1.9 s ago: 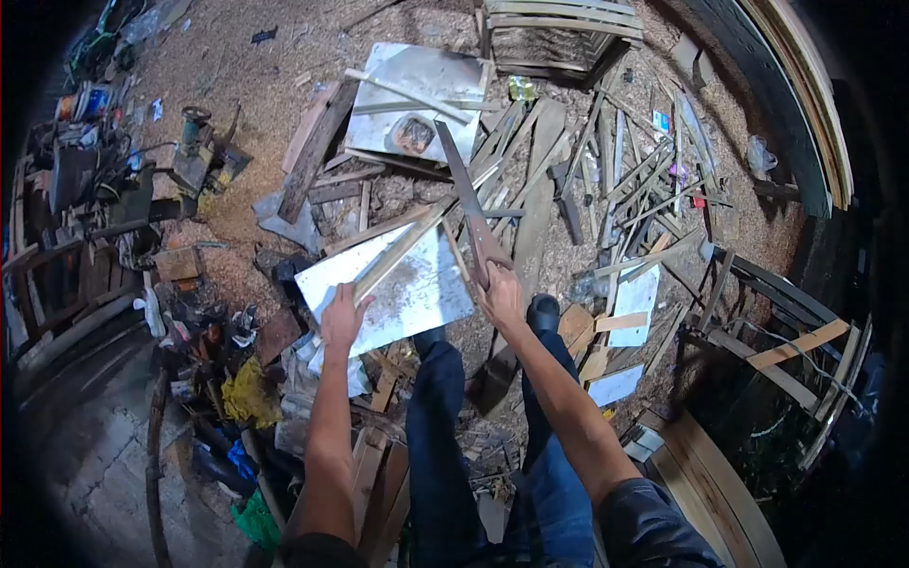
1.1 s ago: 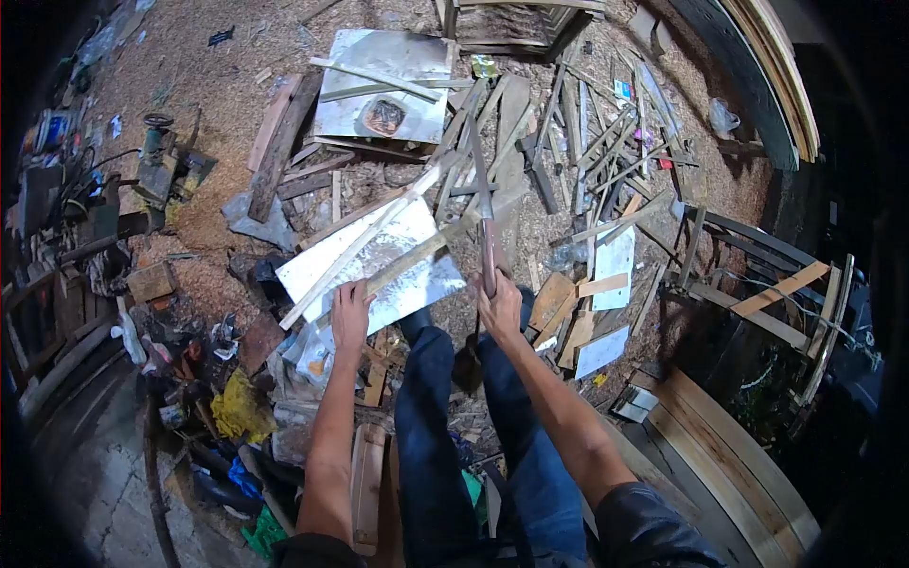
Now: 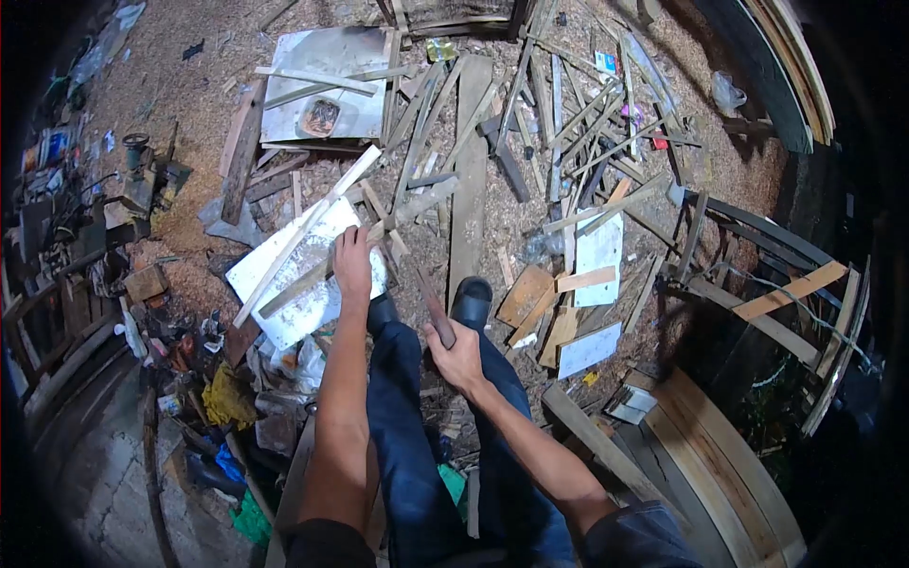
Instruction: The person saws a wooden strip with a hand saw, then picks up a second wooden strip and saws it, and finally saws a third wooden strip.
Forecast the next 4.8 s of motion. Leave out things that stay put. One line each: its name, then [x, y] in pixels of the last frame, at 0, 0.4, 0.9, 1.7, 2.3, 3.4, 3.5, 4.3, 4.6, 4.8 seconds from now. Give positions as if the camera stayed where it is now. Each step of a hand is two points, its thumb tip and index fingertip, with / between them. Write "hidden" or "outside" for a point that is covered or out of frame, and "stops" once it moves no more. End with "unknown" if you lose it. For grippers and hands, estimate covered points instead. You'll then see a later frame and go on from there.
hand saw: [426, 291] [421, 280] [409, 278] [399, 266] [398, 284] [394, 259] [404, 272] [415, 296] [412, 305] [392, 249]
left hand: [373, 242]/[364, 228] [371, 244]/[359, 233] [368, 224]/[364, 220] [381, 226]/[373, 226] [379, 226]/[374, 224] [369, 209]/[364, 212] stops
right hand: [429, 323]/[436, 330] [426, 315]/[439, 326] [410, 309]/[420, 313] [404, 307]/[421, 320] [399, 321]/[418, 341] [398, 286]/[411, 302] [408, 306]/[422, 323] [412, 328]/[421, 330] [408, 327]/[421, 334] [397, 280]/[414, 287]

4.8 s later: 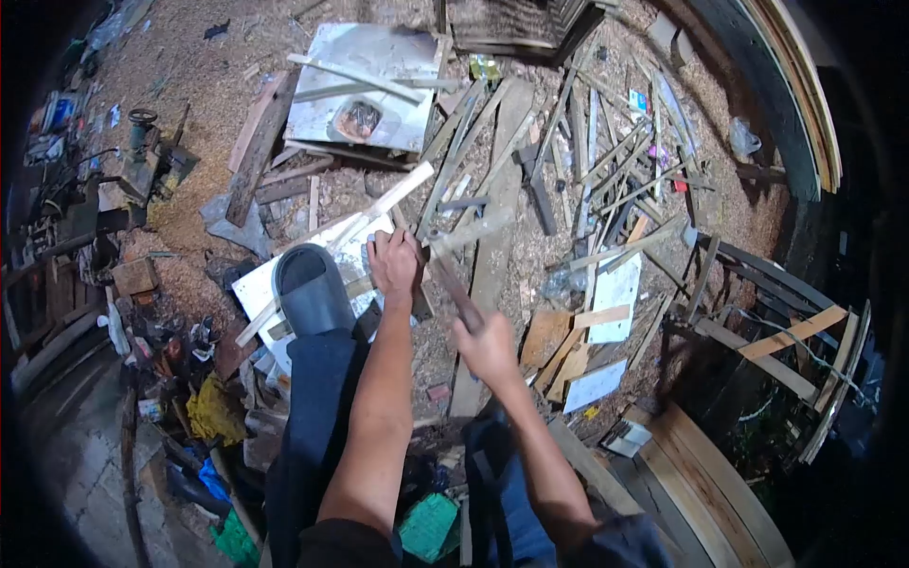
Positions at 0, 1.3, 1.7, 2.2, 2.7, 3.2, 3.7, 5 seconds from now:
hand saw: [450, 281] [441, 273] [449, 294] [472, 332] [443, 278] [471, 333] [446, 281] [445, 271]
right hand: [455, 318]/[470, 326] [451, 323]/[461, 316] [458, 343]/[463, 335] [465, 382]/[474, 355] [451, 327]/[454, 294] [479, 391]/[473, 373] [469, 366]/[474, 343] [452, 325]/[459, 297]

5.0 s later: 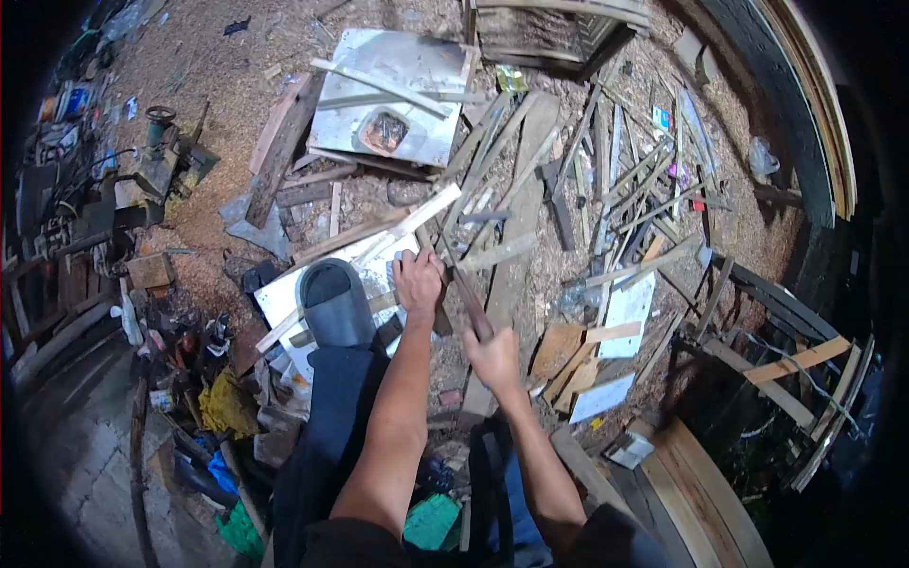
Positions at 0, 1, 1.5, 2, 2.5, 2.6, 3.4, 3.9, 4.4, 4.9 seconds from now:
hand saw: [467, 294] [476, 318] [524, 363] [490, 379] [481, 339] [495, 367] [465, 284] [482, 334] [467, 292] [479, 329]
right hand: [471, 346]/[480, 319] [479, 361]/[491, 376] [514, 416]/[517, 421] [488, 425]/[491, 427] [492, 410]/[493, 410] [502, 415]/[503, 414] [473, 337]/[481, 334] [491, 389]/[491, 364] [475, 344]/[477, 328] [482, 385]/[486, 360]

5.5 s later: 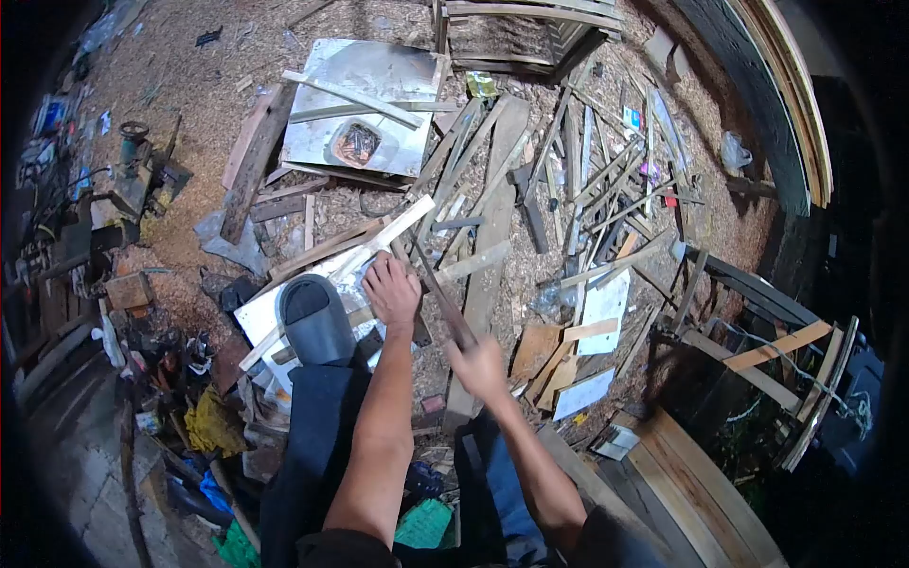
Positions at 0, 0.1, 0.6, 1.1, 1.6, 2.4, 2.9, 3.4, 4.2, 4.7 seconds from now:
hand saw: [446, 304] [466, 360] [435, 281] [466, 336] [458, 321] [492, 376] [554, 386] [506, 401] [469, 369] [450, 320]
weathered gray-brown wooden strip: [389, 300] [390, 301] [391, 302] [360, 316] stops
pale wooden strip: [337, 275] [337, 275] [337, 275] [337, 275] [337, 275] [357, 282] [416, 331] [409, 328] [401, 321] [399, 323]
left hand: [407, 281]/[395, 271] [408, 275]/[394, 264] [412, 277]/[399, 263] [409, 275]/[396, 261] [409, 278]/[397, 269] [370, 283]/[366, 265] [427, 335]/[438, 312] [427, 321]/[422, 302] [403, 279]/[385, 260] [402, 281]/[386, 262]
right hand: [462, 377]/[468, 373] [474, 420]/[479, 415] [456, 332]/[458, 334] [474, 381]/[486, 386] [457, 372]/[468, 385] [491, 423]/[495, 427] [539, 430]/[540, 439] [508, 450]/[509, 452] [474, 418]/[487, 433] [457, 367]/[469, 377]

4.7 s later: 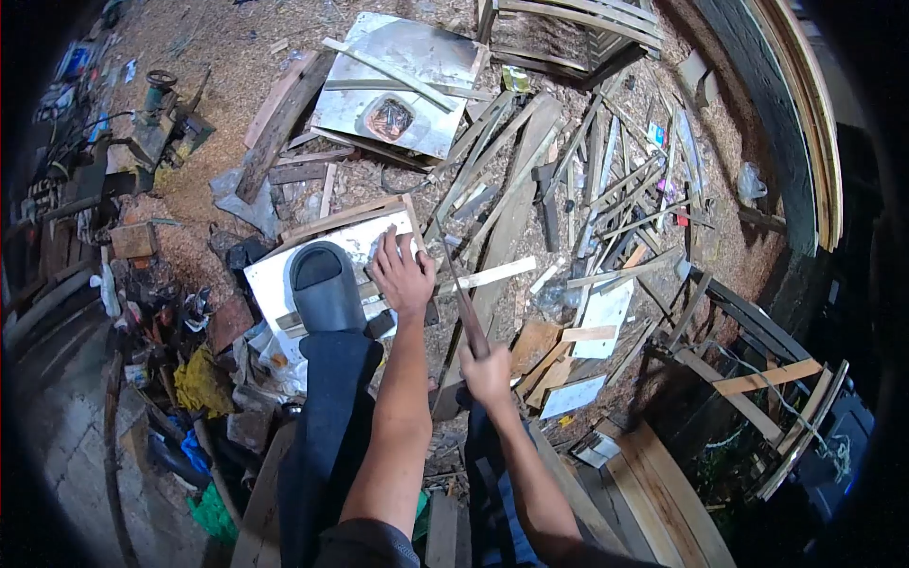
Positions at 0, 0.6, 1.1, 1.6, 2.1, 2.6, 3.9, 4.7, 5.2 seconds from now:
hand saw: [463, 301] [482, 363] [472, 314] [468, 322] [460, 301] [462, 301] [478, 314] [471, 310] [469, 307]
pale wooden strip: [412, 298] [414, 298] [416, 297] [418, 314] [413, 280] [418, 278] [423, 292] stops
left hand: [420, 257]/[407, 237] [420, 251]/[407, 236] [422, 251]/[409, 239] [427, 270]/[412, 253] [419, 240]/[405, 236] [421, 232]/[404, 231] [424, 241]/[408, 233] stops
right hand: [465, 348]/[474, 359] [487, 422]/[492, 429] [469, 362]/[474, 354] [458, 358]/[464, 369] [455, 333]/[460, 338] [457, 336]/[463, 348] [483, 356]/[486, 366] [471, 361]/[475, 341] [471, 355]/[476, 351]

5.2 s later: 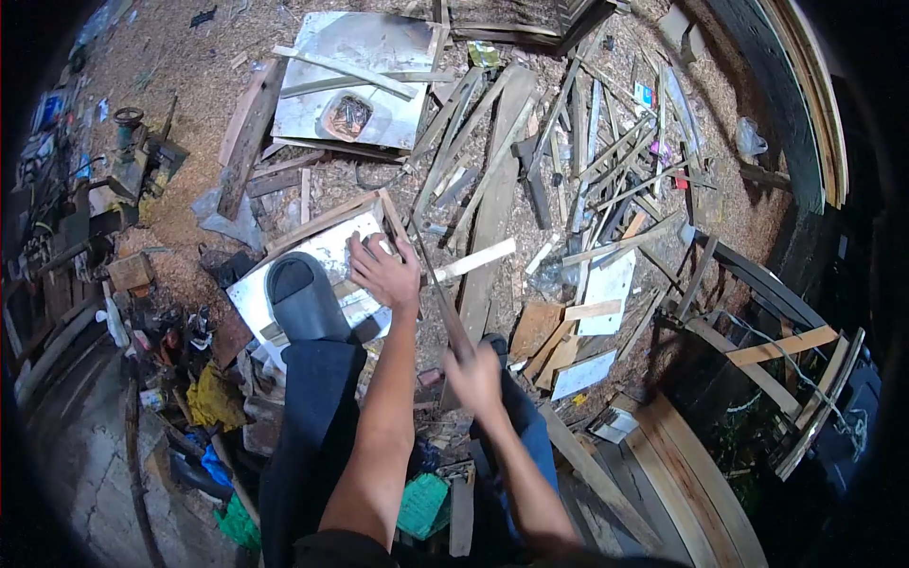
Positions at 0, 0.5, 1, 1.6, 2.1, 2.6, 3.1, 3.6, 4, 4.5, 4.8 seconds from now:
hand saw: [445, 305] [449, 320] [446, 312] [461, 358] [437, 296] [456, 347] [438, 299] [454, 340] [435, 284] [446, 321] [436, 298]
left hand: [397, 241]/[378, 237] [396, 241]/[377, 237] [396, 241]/[377, 237] [396, 239]/[376, 234] [392, 241]/[376, 236] [389, 243]/[377, 233] [389, 253]/[378, 242] [389, 247]/[376, 235] [389, 251]/[376, 240] [401, 260]/[398, 248] [393, 243]/[387, 235]
right hand: [450, 356]/[457, 350] [456, 375]/[457, 354] [454, 367]/[457, 357] [465, 416]/[467, 404] [439, 349]/[447, 354] [460, 404]/[461, 402] [442, 348]/[451, 356] [463, 401]/[462, 389] [444, 332]/[449, 336] [442, 376]/[447, 376] [438, 347]/[449, 351]

